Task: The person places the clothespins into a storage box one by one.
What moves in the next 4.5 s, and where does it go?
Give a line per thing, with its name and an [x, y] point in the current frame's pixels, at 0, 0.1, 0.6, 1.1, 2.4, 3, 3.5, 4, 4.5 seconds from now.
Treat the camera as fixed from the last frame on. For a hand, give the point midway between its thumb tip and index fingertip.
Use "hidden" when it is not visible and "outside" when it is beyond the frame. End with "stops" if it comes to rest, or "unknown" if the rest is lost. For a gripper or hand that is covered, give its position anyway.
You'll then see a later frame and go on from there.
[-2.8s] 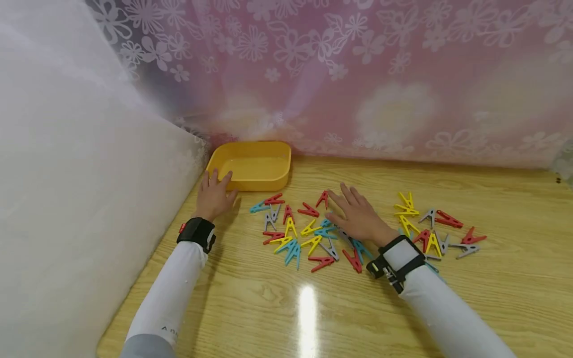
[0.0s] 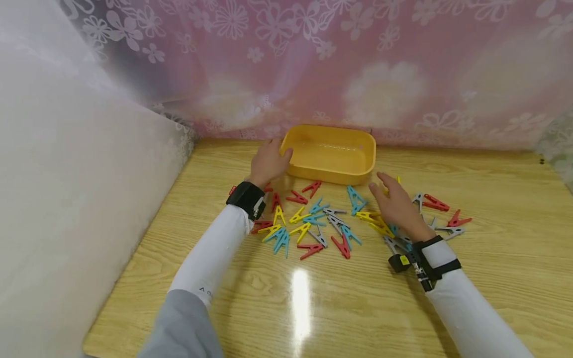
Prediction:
yellow plastic storage box: [329, 154] [329, 154] [330, 155] [333, 154] [336, 163] [345, 166] stops
left hand: [292, 144] [289, 142] [292, 140] [289, 139] [300, 163] [315, 185] [314, 183] [311, 164] [322, 150]
right hand: [378, 178] [377, 176] [364, 172] [372, 166] [371, 162] [376, 154] [378, 153] [389, 159] [401, 168]

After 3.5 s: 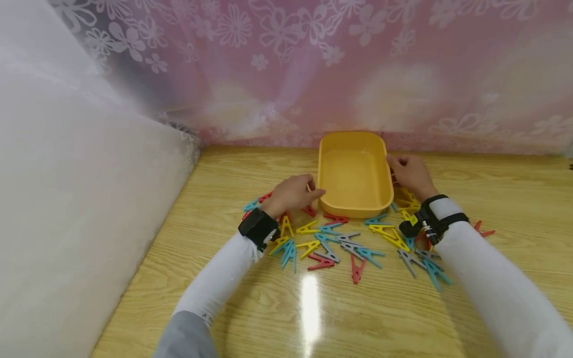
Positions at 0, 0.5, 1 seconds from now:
left hand: [322, 193] [318, 173] [330, 158]
right hand: [390, 160] [402, 167] [415, 176]

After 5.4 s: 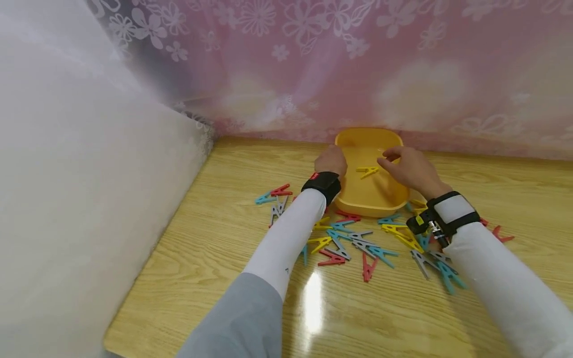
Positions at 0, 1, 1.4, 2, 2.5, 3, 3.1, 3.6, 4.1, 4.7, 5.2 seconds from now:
blue clothespin: [409, 205] [409, 205] [409, 203] [411, 200] [427, 179] [385, 161] [380, 161] [363, 182] stops
right hand: [383, 159] [412, 194] [405, 205] [408, 209] [427, 184] [389, 168] [384, 169] [390, 164] [427, 165] [428, 199] [422, 202]

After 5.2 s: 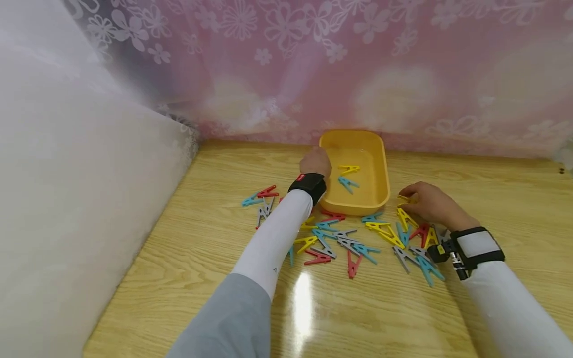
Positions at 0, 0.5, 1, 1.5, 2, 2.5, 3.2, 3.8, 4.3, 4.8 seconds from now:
yellow clothespin: [408, 200] [401, 168] [362, 176] [361, 186] stops
red clothespin: [449, 213] [449, 213] [449, 213] [449, 213] [449, 213] [447, 208] [428, 184] [373, 168] [346, 196] [346, 196]
right hand: [402, 201] [393, 169] [360, 178] [384, 171] [427, 187] [440, 207] [422, 185] [368, 172] [364, 174] [410, 176]

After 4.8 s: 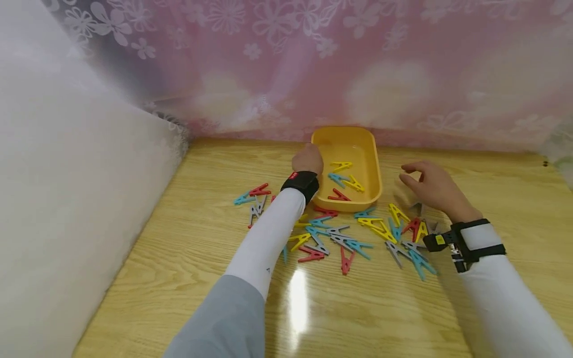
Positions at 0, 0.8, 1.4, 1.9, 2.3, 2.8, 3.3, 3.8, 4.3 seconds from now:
red clothespin: [460, 225] [460, 222] [457, 220] [412, 173] [373, 170] [352, 179] [346, 188] stops
right hand: [403, 173] [474, 213] [465, 214] [420, 163] [378, 157] [356, 169] [375, 162] [417, 179] [423, 211]

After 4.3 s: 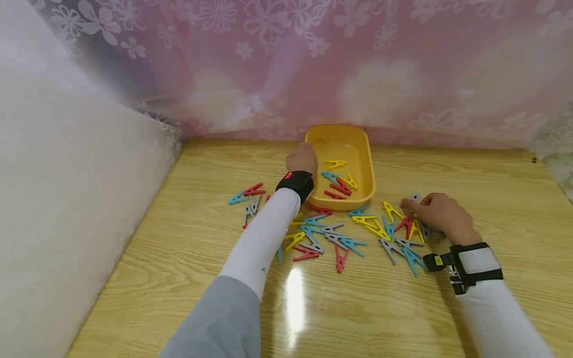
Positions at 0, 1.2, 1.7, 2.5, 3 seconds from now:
gray clothespin: [414, 200] [388, 160] [351, 157] [331, 164] [331, 164]
right hand: [416, 209] [390, 169] [356, 166] [355, 165] [370, 166]

